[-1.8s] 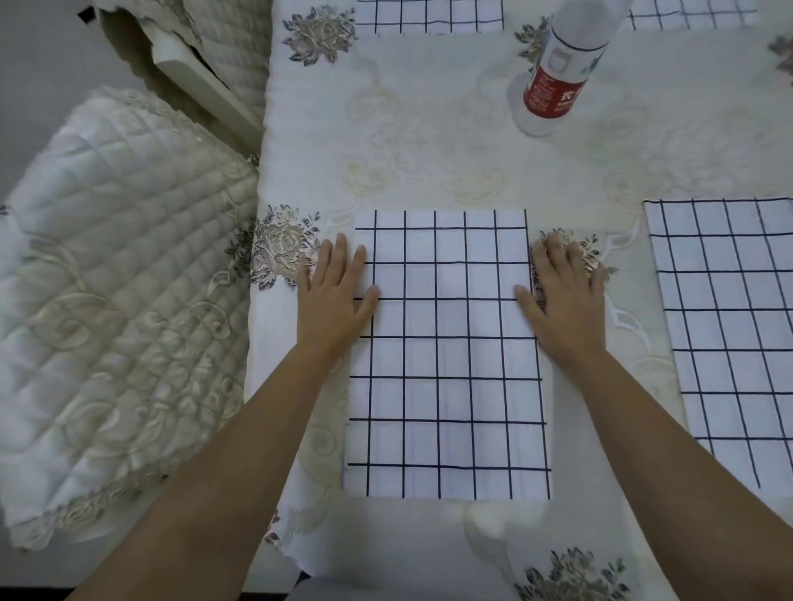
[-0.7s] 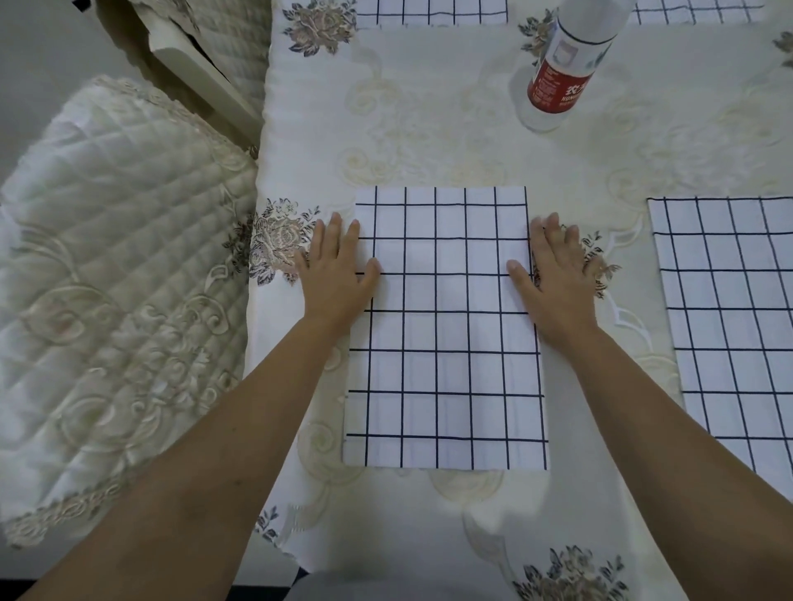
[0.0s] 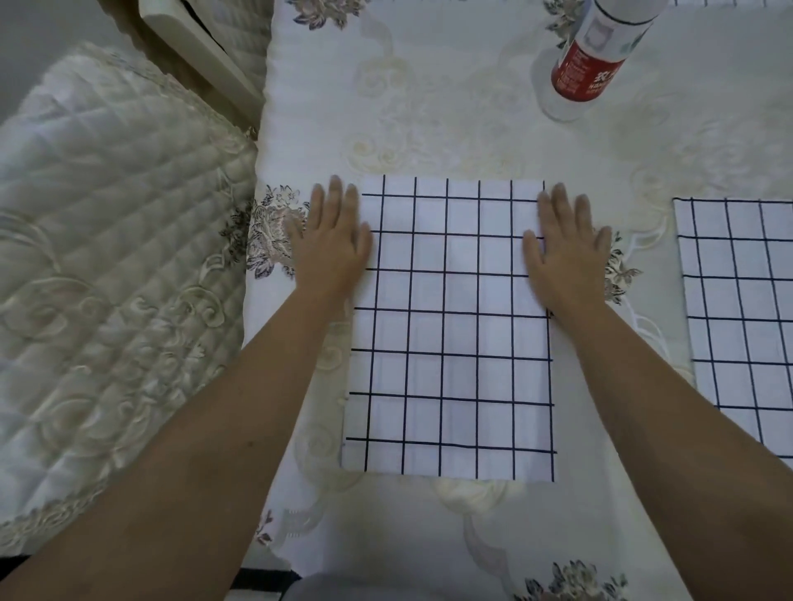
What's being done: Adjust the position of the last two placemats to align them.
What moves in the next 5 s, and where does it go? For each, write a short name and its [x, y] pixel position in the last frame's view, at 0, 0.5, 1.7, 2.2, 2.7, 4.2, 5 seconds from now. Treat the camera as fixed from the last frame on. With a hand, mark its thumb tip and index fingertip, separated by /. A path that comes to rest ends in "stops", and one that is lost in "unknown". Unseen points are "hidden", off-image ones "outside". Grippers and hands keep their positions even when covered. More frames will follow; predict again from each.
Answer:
white grid-pattern placemat: [762, 341] [762, 341] [762, 341] [762, 341] [762, 341] [770, 338] [741, 337]
left hand: [363, 222]/[350, 183] [417, 316]/[410, 280] [369, 471]/[340, 390] [358, 458]/[342, 387] [540, 480]/[520, 416] [734, 393]/[713, 356] [733, 329]/[705, 290]
right hand: [530, 232]/[546, 192] [465, 322]/[472, 282] [536, 486]/[569, 419] [536, 486]/[561, 422] [699, 484]/[721, 420] outside [753, 328]/[766, 278]

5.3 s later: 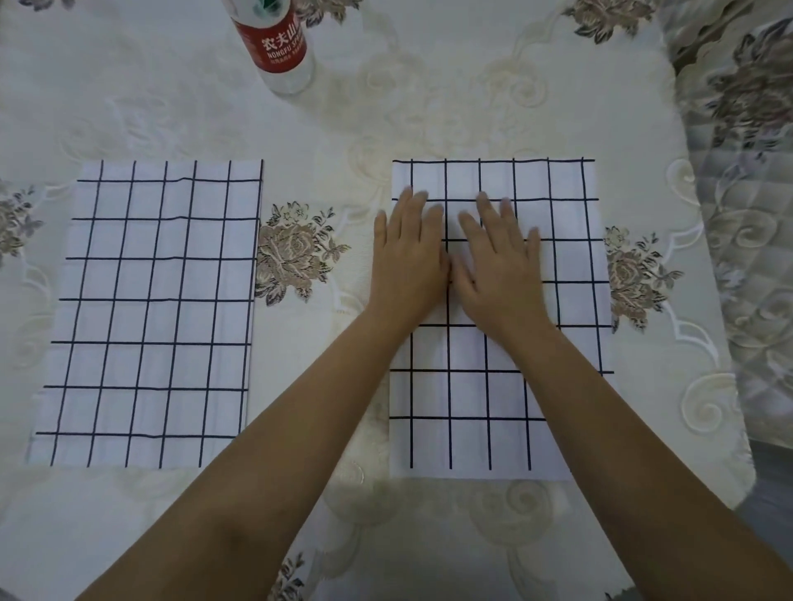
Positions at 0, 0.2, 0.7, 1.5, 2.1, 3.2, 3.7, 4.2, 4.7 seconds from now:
left hand: [429, 246]/[429, 220] [427, 211]/[416, 164] [391, 211]/[378, 171] [445, 349]/[435, 306] [403, 380]/[396, 334] [424, 493]/[383, 375] [416, 474]/[384, 375] [400, 499]/[374, 390] [166, 469]/[123, 381]
right hand: [455, 252]/[462, 214] [438, 220]/[436, 181] [571, 207]/[600, 161] [489, 329]/[503, 284] [536, 384]/[555, 342] [549, 494]/[608, 415] [553, 483]/[609, 413] [504, 485]/[560, 418] [250, 472]/[296, 396]

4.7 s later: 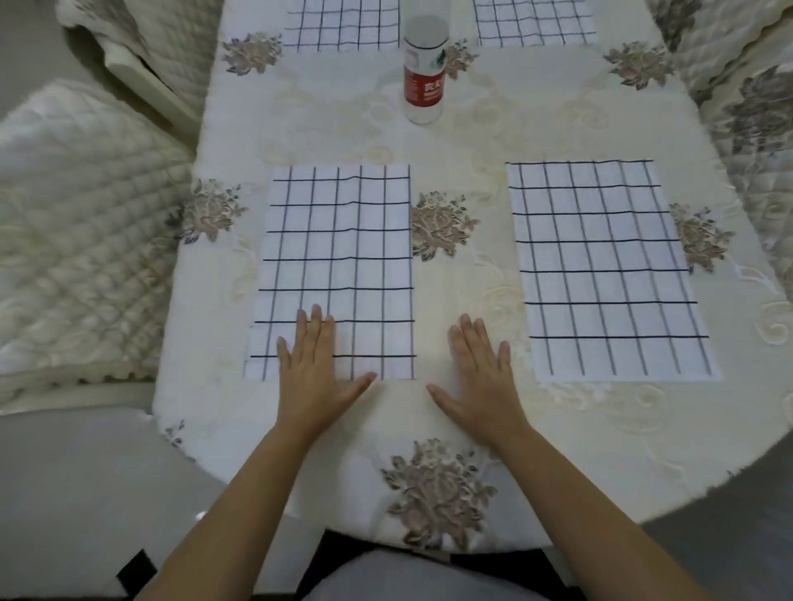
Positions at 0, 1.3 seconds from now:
left hand: [374, 370]/[327, 313] [284, 363]/[273, 326]
right hand: [430, 380]/[456, 325] [404, 361]/[424, 318]

